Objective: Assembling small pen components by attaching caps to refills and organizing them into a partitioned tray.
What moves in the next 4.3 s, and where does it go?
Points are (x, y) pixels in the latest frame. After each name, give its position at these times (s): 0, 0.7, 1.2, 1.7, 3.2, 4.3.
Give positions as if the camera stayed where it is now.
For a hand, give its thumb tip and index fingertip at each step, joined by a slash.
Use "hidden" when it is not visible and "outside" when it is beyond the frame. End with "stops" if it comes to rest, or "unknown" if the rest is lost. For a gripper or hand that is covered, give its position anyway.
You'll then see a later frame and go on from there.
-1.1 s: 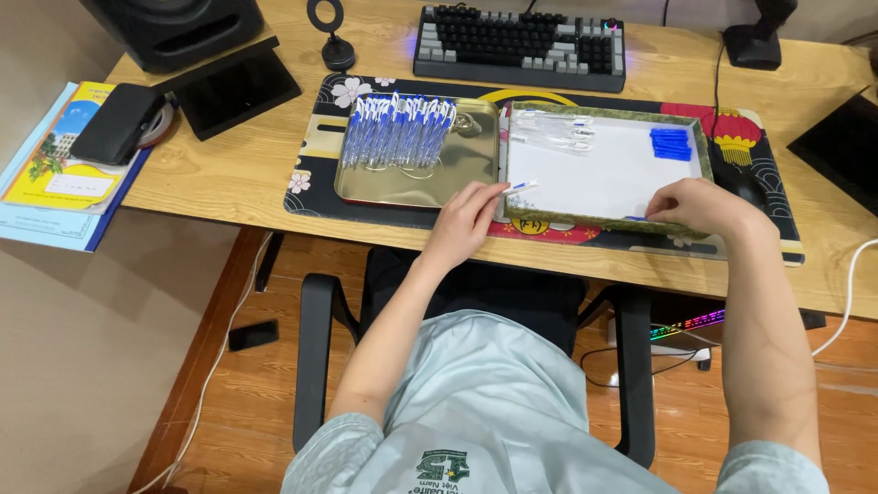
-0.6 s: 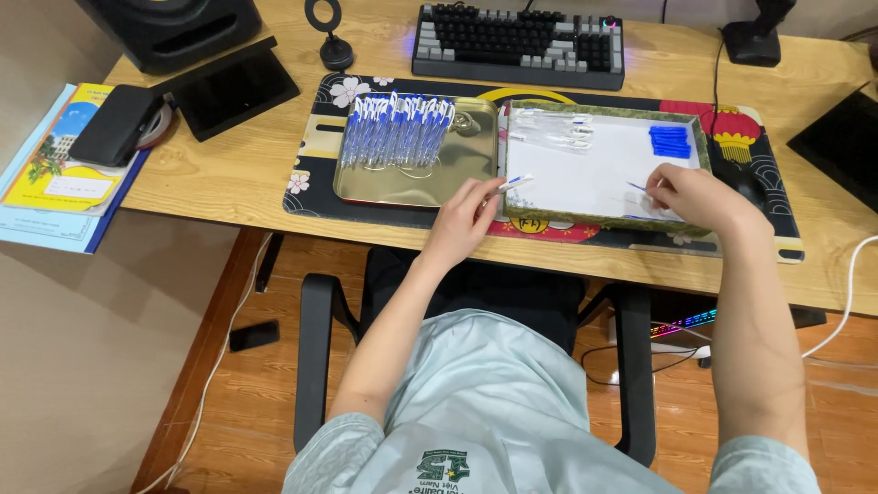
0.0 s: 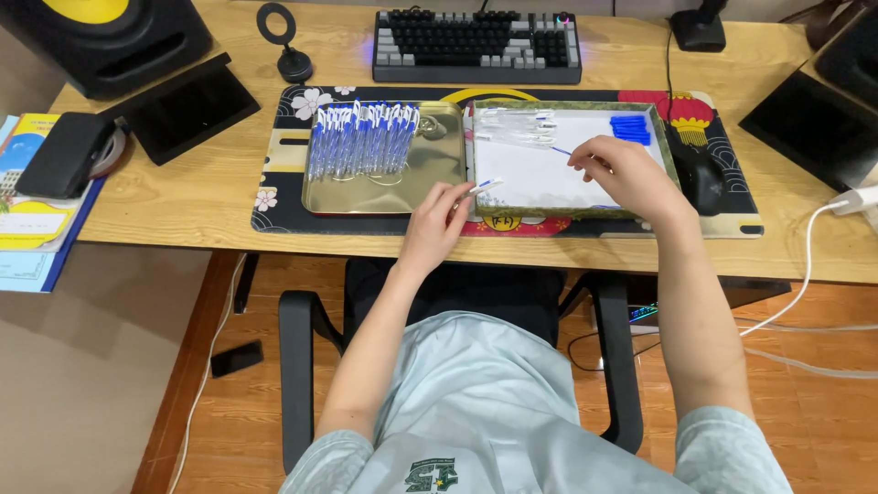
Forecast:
thin blue pen refill: (575, 156) (537, 178) (536, 173) (539, 158) hidden hidden
blue pen cap: hidden hidden hidden hidden (620, 152) (578, 147)
right hand: (584, 160)/(572, 161) (545, 182)/(534, 179) (549, 176)/(541, 164) (556, 147)/(551, 154) (624, 156)/(620, 153) (590, 138)/(591, 121)

